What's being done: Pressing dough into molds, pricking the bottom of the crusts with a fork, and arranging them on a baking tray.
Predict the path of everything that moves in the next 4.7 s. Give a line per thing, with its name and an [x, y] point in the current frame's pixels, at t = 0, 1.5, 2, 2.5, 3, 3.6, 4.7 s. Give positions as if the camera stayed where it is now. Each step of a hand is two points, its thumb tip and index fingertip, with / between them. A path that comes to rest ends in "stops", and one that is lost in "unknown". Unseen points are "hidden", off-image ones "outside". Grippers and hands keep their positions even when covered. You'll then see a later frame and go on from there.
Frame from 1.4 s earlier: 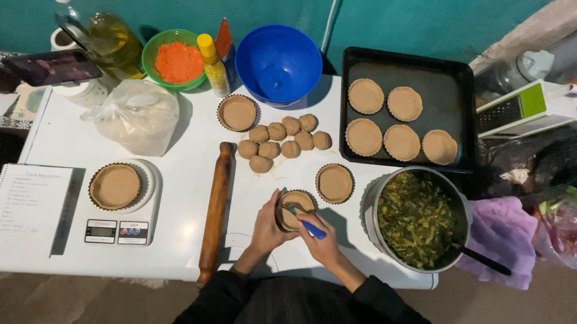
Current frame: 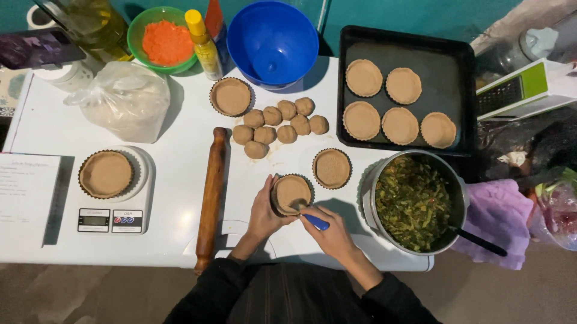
blue-handled fork: [311, 218] [310, 219] [304, 194] [310, 207] [314, 217] [313, 189] [308, 199]
right hand: [302, 218]/[302, 210] [304, 224]/[303, 214] [298, 198]/[298, 189] [303, 206]/[304, 197] [308, 217]/[309, 209] [306, 191]/[305, 186] [302, 201]/[302, 191]

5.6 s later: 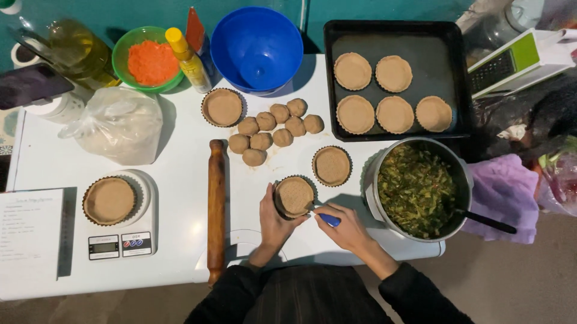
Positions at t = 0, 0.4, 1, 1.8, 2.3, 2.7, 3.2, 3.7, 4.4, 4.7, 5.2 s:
blue-handled fork: [325, 215] [326, 208] [331, 202] [368, 215] [348, 202] [371, 207] [317, 225] [291, 222] [291, 232] [297, 233] [288, 204]
fluted tart mold with dough: [295, 196] [296, 195] [297, 196] [331, 206] stops
fluted tart mold with dough: [222, 107] [222, 107] [222, 107] [222, 107] [219, 101] [209, 126] [284, 208] [284, 205] stops
left hand: [306, 218]/[269, 183] [307, 217]/[269, 183] [309, 218]/[270, 181] [276, 163]/[248, 139] [245, 106]/[193, 98] [237, 136]/[169, 121] [299, 232]/[261, 189] [292, 227]/[255, 188] stops
right hand: [317, 217]/[316, 211] [318, 209]/[319, 203] [319, 204]/[321, 197] [358, 210]/[358, 203] [339, 201]/[339, 194] [364, 206]/[363, 198] [314, 223]/[312, 216] [285, 222]/[283, 211] [284, 234]/[282, 224] [290, 237]/[287, 227] [282, 208]/[282, 199]

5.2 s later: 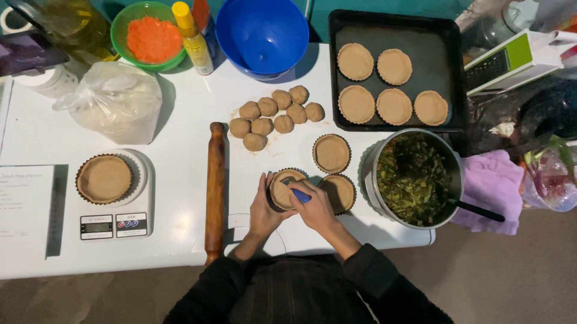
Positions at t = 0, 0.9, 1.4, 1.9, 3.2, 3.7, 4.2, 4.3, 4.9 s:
blue-handled fork: [297, 191] [308, 207] [310, 211] [308, 187] [318, 208] [315, 187] [319, 198] [322, 200] [336, 208]
fluted tart mold with dough: [289, 188] [292, 189] [292, 187] [290, 187] [291, 186] [291, 186] [292, 186] [291, 184] [287, 166]
left hand: [298, 212]/[262, 173] [299, 210]/[264, 172] [300, 209]/[263, 171] [298, 211]/[263, 171] [300, 209]/[265, 172] [300, 210]/[265, 172] [301, 210]/[265, 172] [300, 209]/[265, 171] [294, 188]/[267, 150]
right hand: [291, 194]/[291, 186] [300, 208]/[300, 199] [303, 216]/[304, 207] [301, 188]/[301, 180] [310, 210]/[311, 203] [307, 187]/[308, 181] [311, 198]/[313, 193] [314, 200]/[315, 195] [330, 206]/[329, 201]

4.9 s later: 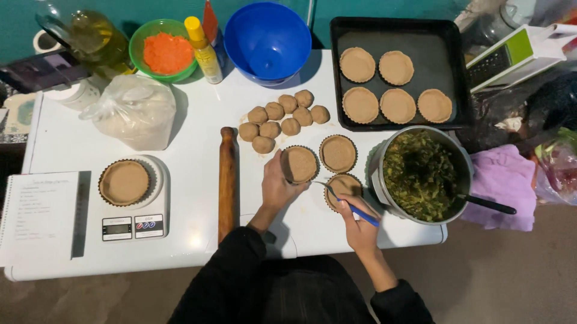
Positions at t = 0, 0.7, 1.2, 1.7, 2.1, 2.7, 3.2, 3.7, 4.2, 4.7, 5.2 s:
blue-handled fork: [348, 204] [344, 208] [357, 205] [308, 209] [304, 213] [305, 220] [318, 222] [310, 201] [316, 212] [319, 218] [330, 216]
fluted tart mold with dough: [299, 165] [304, 151] stops
fluted tart mold with dough: [124, 183] [133, 169] [302, 195] stops
left hand: [306, 186]/[280, 149] [160, 169]/[98, 165] [315, 219]/[294, 173] [307, 219]/[278, 177] stops
right hand: [342, 202]/[340, 197] [344, 206]/[337, 206] [356, 201]/[350, 199] [300, 209]/[300, 200] [296, 214]/[297, 204] [298, 220]/[297, 211] [310, 224]/[309, 216] [304, 202]/[304, 195] [308, 210]/[309, 203] [314, 217]/[314, 210] [320, 214]/[320, 209]

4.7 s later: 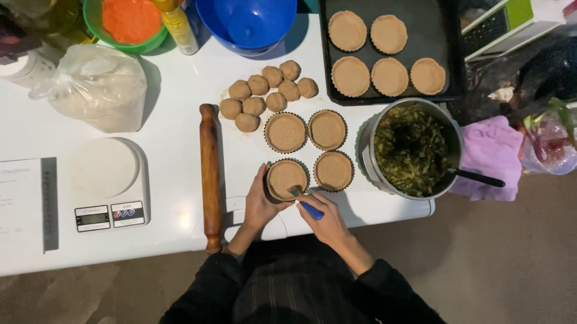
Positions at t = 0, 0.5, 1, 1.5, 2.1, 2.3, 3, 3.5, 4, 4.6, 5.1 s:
blue-handled fork: [307, 205] [317, 202] [308, 183] [310, 190] [309, 193] [311, 197] [314, 184] [317, 189] [318, 199] [299, 199] [303, 208]
right hand: [301, 204]/[301, 196] [307, 201]/[307, 194] [299, 184]/[298, 174] [303, 191]/[303, 181] [303, 192]/[304, 184] [306, 195]/[307, 187] [305, 183]/[306, 175] [308, 188]/[309, 180] [310, 196]/[312, 189] [292, 198]/[291, 191] [296, 206]/[295, 198]

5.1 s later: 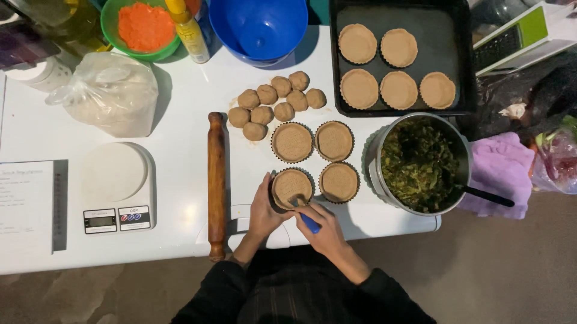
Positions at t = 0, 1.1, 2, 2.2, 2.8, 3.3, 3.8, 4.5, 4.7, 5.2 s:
blue-handled fork: [306, 218] [365, 211] [359, 193] stops
black baking tray with tart shells: [402, 56] [402, 56] [402, 56] [402, 56] [402, 61] [429, 57] [332, 133] [123, 212] [100, 211] [106, 202]
left hand: [297, 212]/[266, 172] [301, 213]/[267, 176] [301, 154]/[273, 134] [312, 90]/[307, 84] [336, 81]/[332, 70] [346, 81]/[339, 60] [229, 188]/[219, 162] [2, 276]/[3, 252] outside outside/[0, 228]
right hand: [298, 216]/[297, 208] [361, 218]/[363, 203] [429, 194]/[411, 175] [506, 76]/[487, 75] [468, 77]/[464, 86] [512, 80]/[516, 83] [432, 150]/[434, 143] [234, 220]/[237, 211] [206, 220]/[211, 210] [205, 218]/[212, 207]

